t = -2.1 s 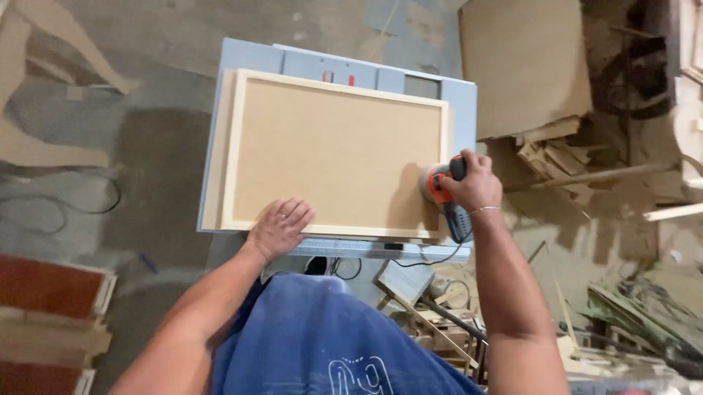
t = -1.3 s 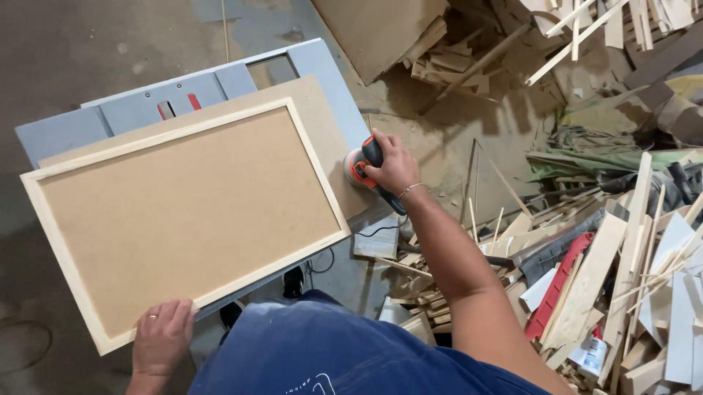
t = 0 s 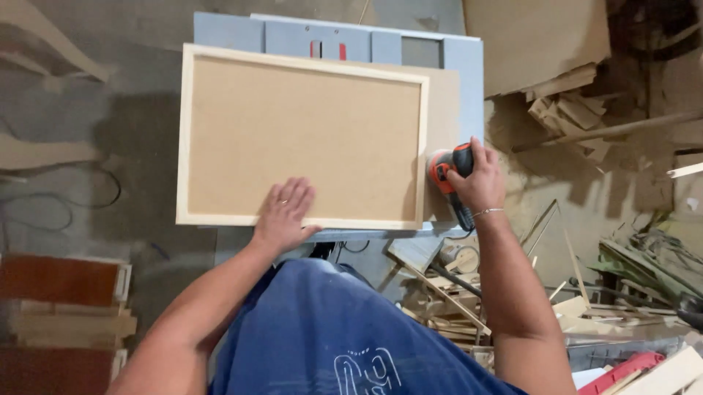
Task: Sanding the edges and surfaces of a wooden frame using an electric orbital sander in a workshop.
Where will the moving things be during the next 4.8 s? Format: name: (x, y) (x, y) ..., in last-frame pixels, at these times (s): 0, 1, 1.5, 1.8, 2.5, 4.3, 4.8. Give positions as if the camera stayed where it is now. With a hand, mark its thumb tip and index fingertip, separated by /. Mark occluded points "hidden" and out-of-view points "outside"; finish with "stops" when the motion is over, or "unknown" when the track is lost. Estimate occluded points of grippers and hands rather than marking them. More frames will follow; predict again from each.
wooden framed tray panel: (304, 139) (298, 140) (303, 142) (289, 142) (288, 139) (205, 63) (175, 147)
orange and black orbital sander: (453, 172) (434, 171) (452, 167) stops
left hand: (322, 231)/(312, 192) (178, 168)/(184, 181) (223, 79)/(196, 45) (280, 86)/(265, 50) (178, 122)/(172, 123) unknown
right hand: (449, 175)/(473, 140) (421, 172)/(446, 140) outside outside (386, 202)/(413, 196) (410, 199)/(415, 171) (435, 180)/(454, 162)

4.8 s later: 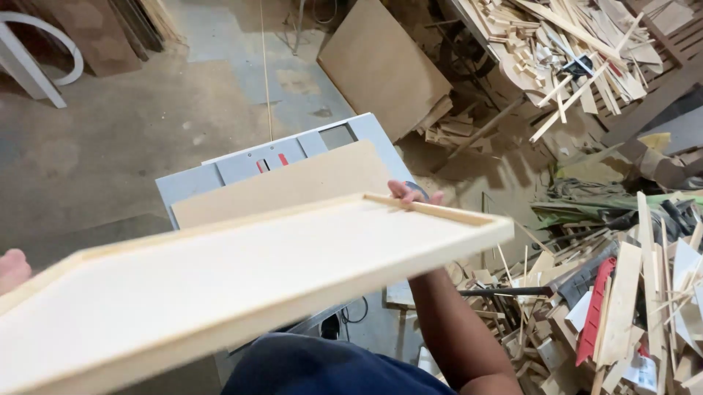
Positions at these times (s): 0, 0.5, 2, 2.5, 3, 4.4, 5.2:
wooden framed tray panel: (236, 280) (212, 267) (251, 262) (247, 266) (269, 253) (318, 220) (296, 231)
orange and black orbital sander: (415, 191) (415, 191) (415, 191) (415, 191) (407, 206) (447, 260) (454, 251)
right hand: (422, 212)/(427, 196) (391, 209)/(387, 188) (347, 219)/(346, 221) (375, 219)/(382, 218) (409, 212)/(409, 185) (455, 256)/(459, 233) (459, 251)/(462, 227)

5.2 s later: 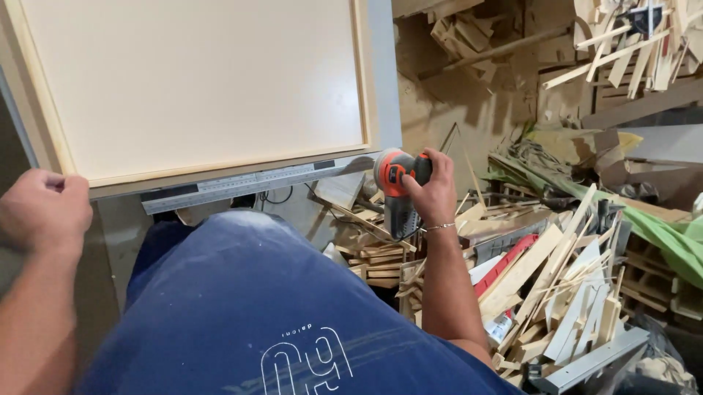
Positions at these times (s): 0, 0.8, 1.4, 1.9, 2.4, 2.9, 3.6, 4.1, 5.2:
wooden framed tray panel: (203, 66) (213, 64) (200, 75) (193, 74) (192, 75) (179, 73) (180, 67) (189, 66) (161, 55)
orange and black orbital sander: (401, 178) (357, 161) (307, 159) (198, 170) (77, 175) (148, 166) (328, 155) (235, 161) (8, 184)
left hand: (69, 183)/(69, 188) (78, 168)/(48, 118) (97, 125)/(92, 67) (91, 120)/(89, 64) (91, 120)/(89, 64) (84, 117)/(85, 61) (79, 112)/(80, 59) (87, 115)/(86, 61) (53, 94)/(55, 36)
right hand: (406, 180)/(424, 152) (360, 166)/(372, 129) (308, 161)/(330, 120) (196, 176)/(216, 129) (79, 202)/(70, 140) (144, 181)/(159, 131) (331, 152)/(360, 117) (230, 169)/(262, 121) (22, 214)/outside

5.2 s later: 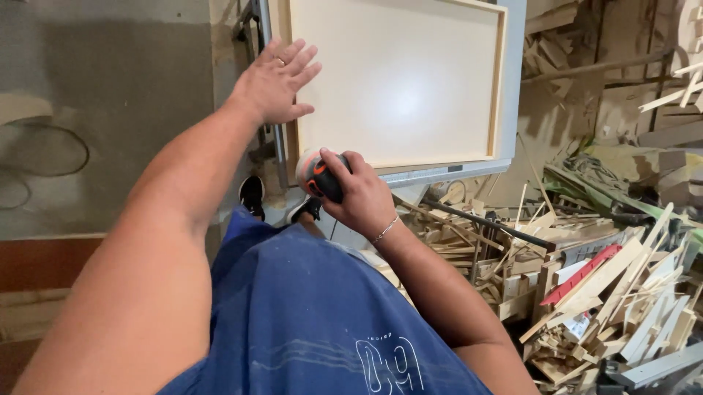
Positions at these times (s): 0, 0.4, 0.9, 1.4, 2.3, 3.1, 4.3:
wooden framed tray panel: (395, 82) (393, 78) (394, 80) (393, 79) (391, 74) (393, 71) (396, 65)
orange and black orbital sander: (323, 176) (306, 168) (289, 157) (330, 174) (296, 147) (296, 165) (339, 171)
left hand: (315, 108)/(319, 64) (302, 116)/(312, 58) (298, 95)/(310, 59) (301, 99)/(309, 55) (297, 84)/(305, 46) (293, 79)/(306, 50) (304, 96)/(306, 47)
right hand: (325, 196)/(323, 150) (315, 193)/(304, 147) (300, 182)/(282, 132) (334, 194)/(332, 151) (298, 168)/(291, 119) (307, 186)/(287, 141) (350, 194)/(336, 150)

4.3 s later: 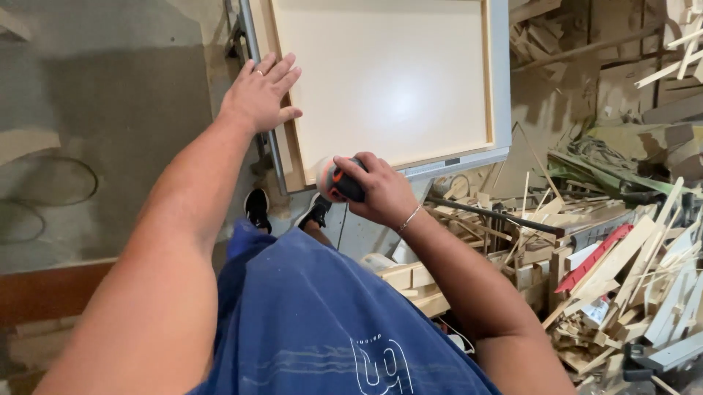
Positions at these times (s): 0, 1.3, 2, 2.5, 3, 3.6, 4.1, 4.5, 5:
wooden framed tray panel: (387, 75) (392, 93) (389, 96) stops
orange and black orbital sander: (342, 180) (349, 187) (412, 181) (329, 194) (300, 155) (320, 190) (423, 174) (470, 164) (381, 180)
left hand: (302, 112)/(300, 67) (304, 123)/(301, 76) (307, 126)/(303, 79) (306, 127)/(302, 80) (293, 104)/(298, 79) (306, 131)/(298, 76) stops
right hand: (354, 202)/(337, 160) (353, 212)/(345, 168) (415, 194)/(428, 153) (336, 220)/(327, 176) (290, 168)/(294, 127) (324, 216)/(317, 168) (424, 184)/(441, 144) (475, 166)/(494, 134) (376, 196)/(389, 153)

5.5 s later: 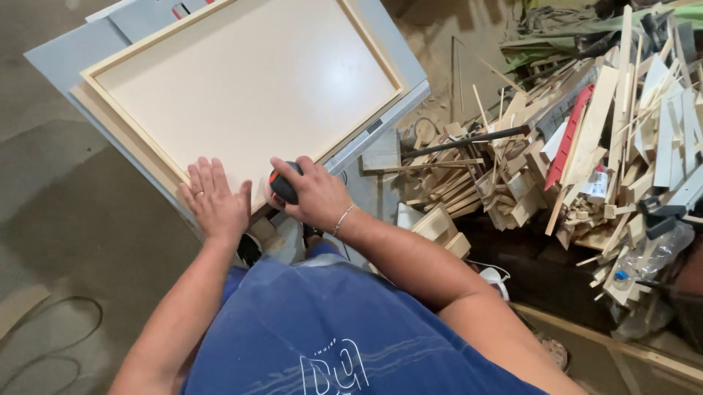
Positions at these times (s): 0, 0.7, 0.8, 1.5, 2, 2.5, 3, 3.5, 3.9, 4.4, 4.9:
wooden framed tray panel: (247, 93) (258, 84) (260, 82) (259, 86) (259, 83) (267, 82) (261, 85) (259, 88) (267, 84) (264, 88) (259, 95)
orange and black orbital sander: (285, 184) (394, 102) (405, 94) (411, 87) (410, 86) (378, 116) (415, 74) (398, 94) (378, 114) (421, 79) (403, 103)
left hand: (248, 184)/(216, 159) (261, 184)/(221, 161) (261, 183)/(221, 160) (291, 164)/(251, 143) (328, 137)/(292, 120) (330, 134)/(292, 120) (327, 135)/(292, 121) (326, 137)/(290, 121) (324, 137)/(288, 121) (318, 138)/(286, 123) (208, 171)/(183, 148)
right hand: (285, 205)/(274, 160) (393, 109)/(395, 68) (405, 101)/(407, 60) (415, 93)/(416, 52) (415, 96)/(411, 56) (381, 132)/(367, 93) (420, 87)/(416, 49) (402, 108)/(393, 69) (386, 134)/(370, 93) (424, 89)/(422, 50) (406, 111)/(407, 69)

